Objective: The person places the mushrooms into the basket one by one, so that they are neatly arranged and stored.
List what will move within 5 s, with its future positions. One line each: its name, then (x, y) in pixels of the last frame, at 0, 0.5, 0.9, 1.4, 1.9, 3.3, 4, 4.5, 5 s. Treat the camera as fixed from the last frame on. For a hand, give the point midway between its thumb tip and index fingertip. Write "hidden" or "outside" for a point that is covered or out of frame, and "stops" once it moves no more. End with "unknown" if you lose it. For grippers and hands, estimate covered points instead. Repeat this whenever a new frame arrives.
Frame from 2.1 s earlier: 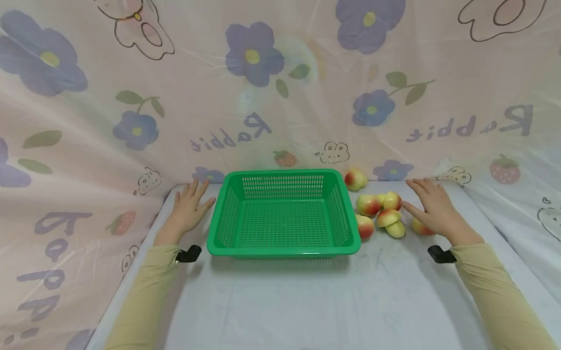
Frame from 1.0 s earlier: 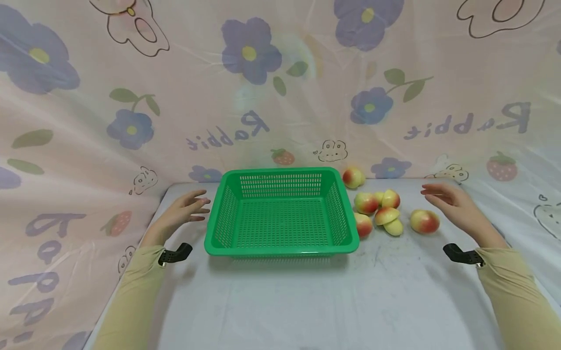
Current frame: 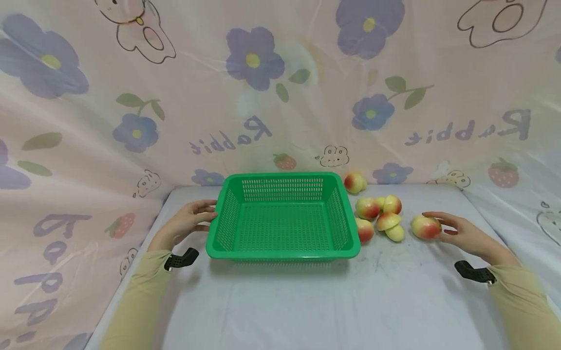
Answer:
yellow and red toy mushroom: (426, 227) (424, 227) (420, 227) (420, 229) (419, 229) (386, 182) (318, 185) (289, 187) (275, 193)
right hand: (433, 226) (429, 227) (426, 221) (425, 227) (422, 229) (391, 175) (322, 177) (291, 179) (276, 187)

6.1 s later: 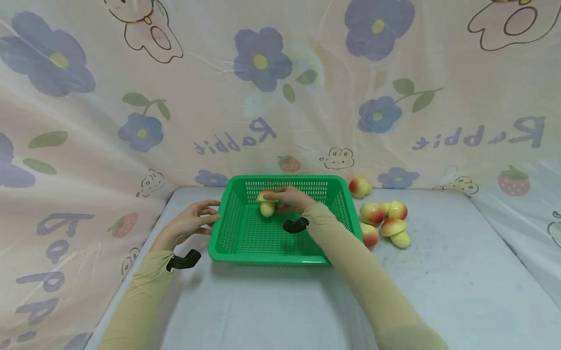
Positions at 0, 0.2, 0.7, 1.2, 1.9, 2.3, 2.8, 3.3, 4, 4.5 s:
right hand: (268, 197) (268, 199) (269, 202) (274, 199) (267, 204) (271, 200) (282, 185) (296, 167) (342, 161) (381, 169)

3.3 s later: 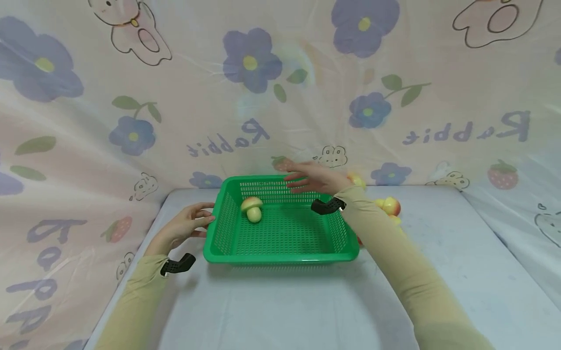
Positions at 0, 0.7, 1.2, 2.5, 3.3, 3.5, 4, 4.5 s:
right hand: (289, 167) (334, 160) (372, 166) (410, 205) (397, 223) (396, 224) (395, 225) (404, 225)

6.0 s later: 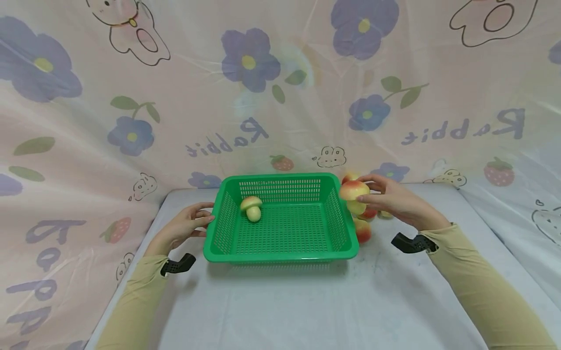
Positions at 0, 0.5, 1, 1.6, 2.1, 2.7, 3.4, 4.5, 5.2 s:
yellow and red toy mushroom: (354, 195) (317, 185) (296, 184) (280, 193) (276, 201) (275, 204) stops
right hand: (359, 191) (319, 181) (297, 178) (281, 188) (279, 196) (279, 198) (276, 203) (294, 180) (340, 160)

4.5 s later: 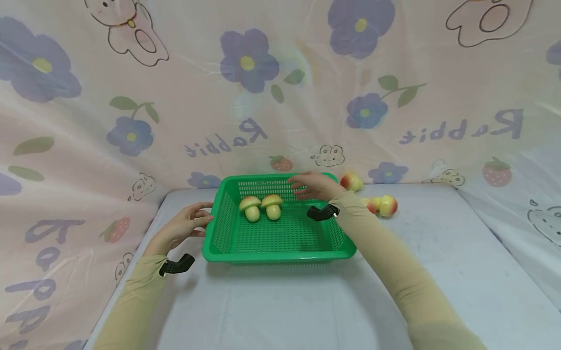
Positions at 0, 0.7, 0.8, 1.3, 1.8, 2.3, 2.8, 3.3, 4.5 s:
right hand: (292, 180) (338, 160) (346, 161) (383, 172) (409, 185) (421, 202) (416, 207) (406, 206) (392, 204)

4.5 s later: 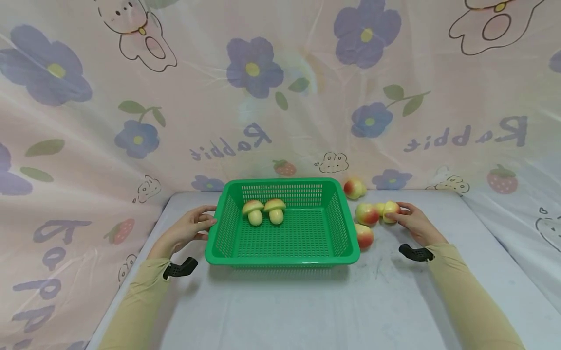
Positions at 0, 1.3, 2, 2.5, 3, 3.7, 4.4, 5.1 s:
yellow and red toy mushroom: (388, 211) (404, 214) (402, 203) (379, 189) (346, 186) (312, 193) (301, 199) (298, 206)
right hand: (395, 209) (415, 210) (411, 199) (387, 184) (353, 180) (316, 188) (303, 193) (300, 201)

